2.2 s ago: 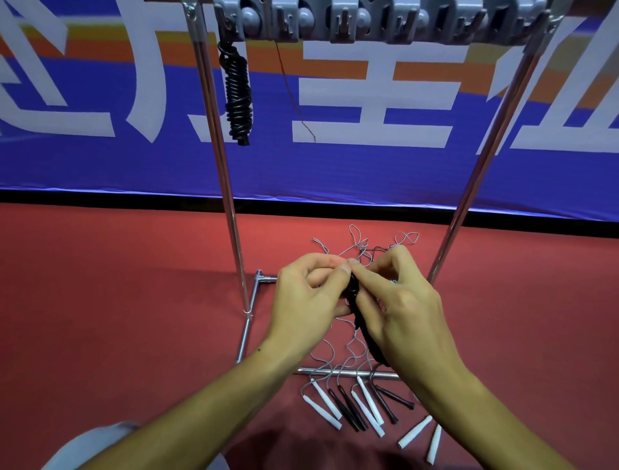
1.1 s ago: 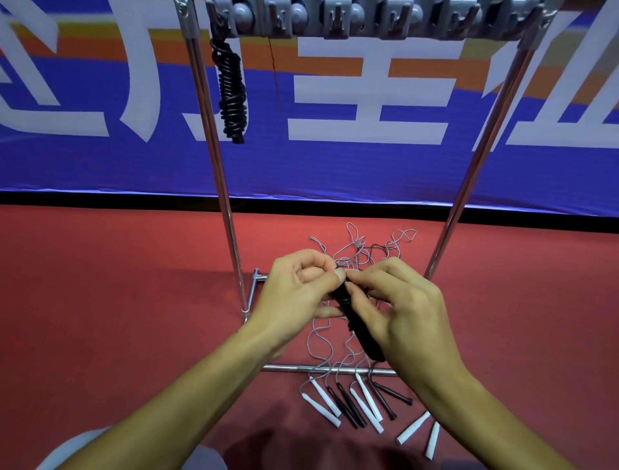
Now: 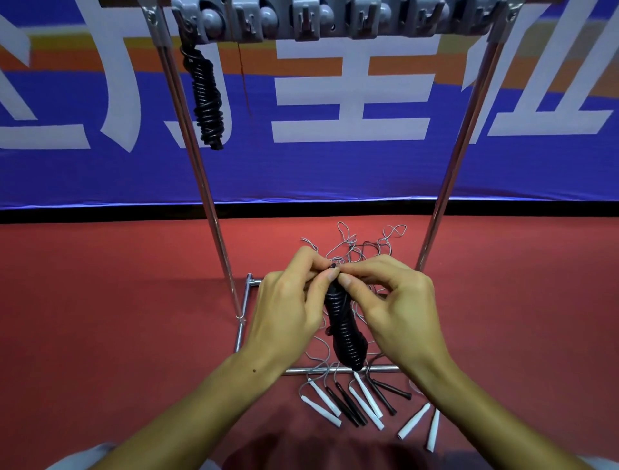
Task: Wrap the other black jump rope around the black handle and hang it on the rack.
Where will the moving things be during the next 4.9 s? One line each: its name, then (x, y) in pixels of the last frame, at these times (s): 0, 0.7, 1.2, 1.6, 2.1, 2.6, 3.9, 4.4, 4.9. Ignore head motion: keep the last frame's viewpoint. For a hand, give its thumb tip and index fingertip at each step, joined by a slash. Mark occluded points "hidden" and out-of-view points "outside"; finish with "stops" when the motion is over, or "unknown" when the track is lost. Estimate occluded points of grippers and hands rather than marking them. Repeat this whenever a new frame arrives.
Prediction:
coiled black jump rope: (344, 322) (342, 351) (337, 351) (344, 357) (325, 365) (322, 363) (310, 340) (323, 309) (328, 302)
left hand: (330, 269)/(329, 272) (333, 287)/(337, 290) (332, 285)/(333, 283) (343, 310)/(341, 287) (353, 318)/(351, 292) (348, 316)/(349, 295) (341, 292)/(337, 280) (351, 263)/(341, 260) (342, 247)/(346, 248)
right hand: (347, 279)/(338, 270) (341, 293)/(346, 282) (335, 289)/(347, 283) (339, 291)/(348, 287) (346, 300)/(357, 296) (362, 311)/(364, 296) (355, 279)/(346, 283) (362, 244)/(355, 262) (373, 241)/(357, 242)

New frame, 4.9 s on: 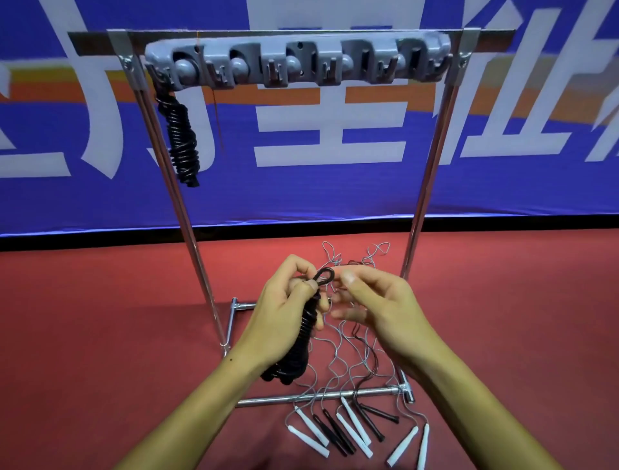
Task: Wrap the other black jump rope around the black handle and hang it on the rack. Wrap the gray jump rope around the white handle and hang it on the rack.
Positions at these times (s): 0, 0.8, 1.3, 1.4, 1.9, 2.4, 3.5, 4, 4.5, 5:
coiled black jump rope: (300, 339) (272, 248) (238, 142) (238, 139) (231, 140) stops
gray jump rope with white handles: (309, 433) (309, 433) (309, 433) (309, 433) (309, 433) (309, 433) (304, 425) (303, 418) (298, 342) (315, 326)
left hand: (313, 284)/(317, 284) (244, 190)/(250, 199) (199, 64)/(205, 81) (201, 67)/(207, 83) (207, 97)/(206, 90) (266, 246)/(268, 279) (302, 438)/(297, 430) (294, 413)/(295, 416) (285, 302)/(279, 332) (266, 310)/(268, 320)
right hand: (343, 276)/(328, 277) (267, 189)/(274, 179) (214, 67)/(220, 69) (218, 66)/(224, 70) (231, 98)/(232, 100) (306, 249)/(303, 255) (306, 436)/(308, 421) (308, 429)/(304, 424) (303, 346)/(305, 357) (318, 327)/(307, 317)

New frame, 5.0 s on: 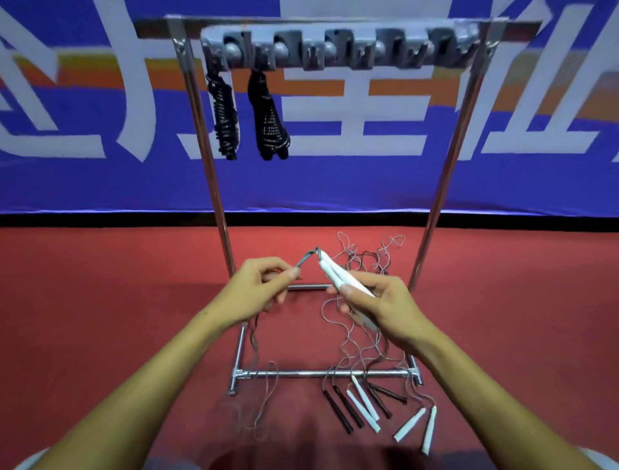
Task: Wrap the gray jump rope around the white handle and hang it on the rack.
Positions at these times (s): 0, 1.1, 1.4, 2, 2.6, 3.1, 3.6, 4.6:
gray jump rope with white handles: (342, 281) (362, 266) (325, 279) (380, 249) (334, 265) (384, 256) (326, 269) (327, 270)
left hand: (295, 273)/(295, 282) (295, 278)/(283, 290) (315, 276)/(304, 285) (277, 265)/(277, 278) (319, 283)/(304, 299) (256, 252)/(254, 268) (321, 281)/(310, 299) (317, 290)/(304, 304)
right hand: (342, 288)/(332, 279) (367, 271)/(357, 239) (311, 297)/(304, 283) (372, 259)/(362, 265) (325, 277)/(330, 297) (361, 268)/(363, 271) (311, 295)/(309, 290) (306, 302)/(310, 297)

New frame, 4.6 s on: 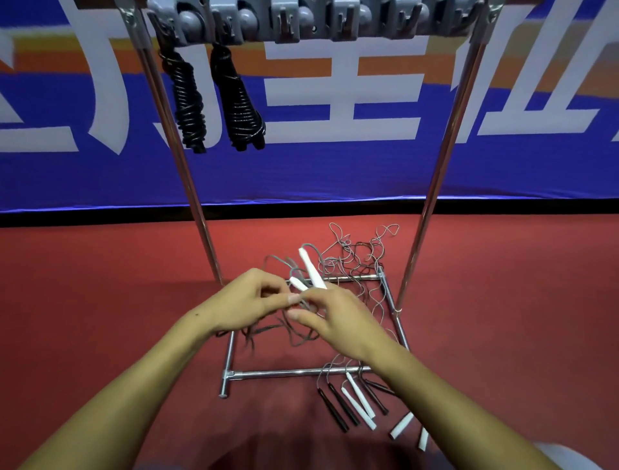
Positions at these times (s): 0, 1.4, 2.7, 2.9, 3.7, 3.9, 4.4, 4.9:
gray jump rope with white handles: (311, 276) (309, 280) (317, 298) (315, 299) (316, 250) (324, 247) (307, 277) (348, 342)
left hand: (300, 298)/(288, 313) (303, 298)/(275, 309) (289, 284)/(275, 268) (292, 283)/(294, 280) (282, 241)/(287, 244) (292, 243)/(294, 243) (287, 266)/(294, 265) (308, 307)/(317, 306)
right hand: (289, 312)/(295, 304) (290, 316)/(296, 309) (322, 309)/(304, 287) (321, 312)/(302, 289) (293, 306)/(298, 276) (267, 312)/(273, 280) (316, 290)/(317, 285) (337, 303)/(336, 302)

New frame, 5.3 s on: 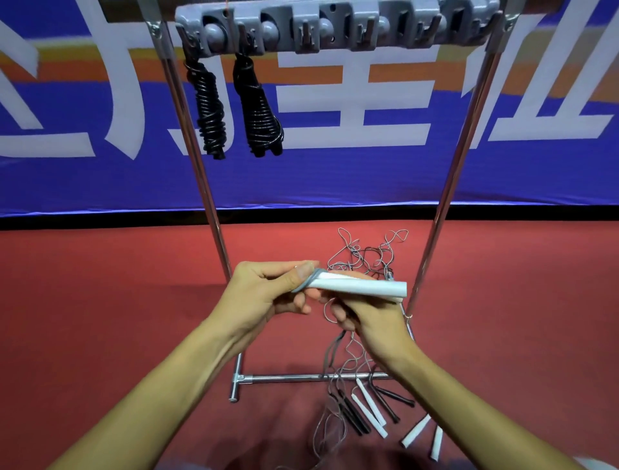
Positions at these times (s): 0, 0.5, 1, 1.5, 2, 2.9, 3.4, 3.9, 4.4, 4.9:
gray jump rope with white handles: (353, 285) (361, 286) (359, 282) (353, 277) (335, 282) (363, 351) (364, 307) (355, 286) (344, 274) (339, 282)
left hand: (308, 271)/(319, 268) (321, 275)/(329, 269) (321, 285)/(324, 258) (313, 279)/(324, 266) (310, 283)/(319, 275) (315, 325)/(334, 316) (311, 299)/(328, 282) (321, 290)/(329, 272) (313, 285)/(325, 271) (314, 288)/(325, 282)
right hand: (336, 291)/(325, 282) (339, 281)/(330, 291) (338, 278)/(328, 289) (328, 282)/(322, 293) (323, 311)/(310, 315) (339, 312)/(342, 307) (340, 302)/(338, 301) (333, 293)/(324, 313) (324, 303)/(321, 313) (333, 319)/(322, 321)

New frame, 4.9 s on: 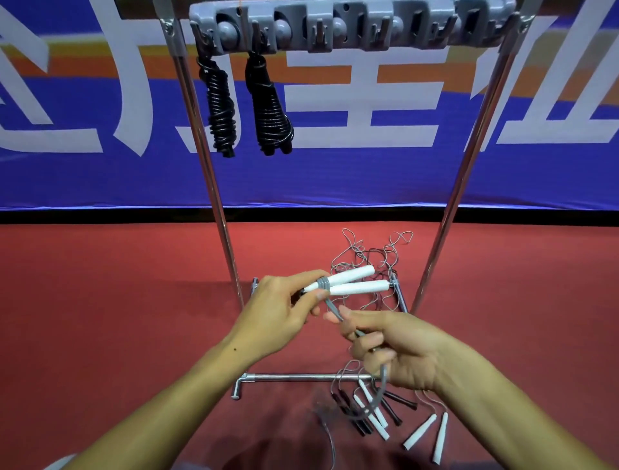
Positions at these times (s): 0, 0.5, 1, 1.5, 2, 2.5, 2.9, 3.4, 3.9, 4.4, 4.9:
gray jump rope with white handles: (346, 282) (324, 316) (351, 348) (364, 349) (353, 295) (354, 288) (342, 281) (329, 279) (326, 312) (345, 352) (363, 356)
left hand: (321, 288)/(333, 282) (313, 313)/(326, 311) (316, 329)/(330, 315) (315, 323)/(318, 311) (308, 289)/(310, 281) (320, 291)/(317, 280) (313, 298)/(324, 274) (303, 290)/(311, 262) (314, 314)/(322, 303) (317, 341)/(332, 335) (320, 344)/(331, 328)
right hand: (340, 319)/(328, 321) (332, 322)/(342, 317) (336, 331)/(345, 320) (343, 314)/(336, 312) (332, 306)/(334, 292) (337, 291)/(332, 313) (327, 289)/(326, 325) (323, 308)/(318, 318) (332, 322)/(344, 320) (332, 341)/(345, 330) (341, 331)/(348, 331)

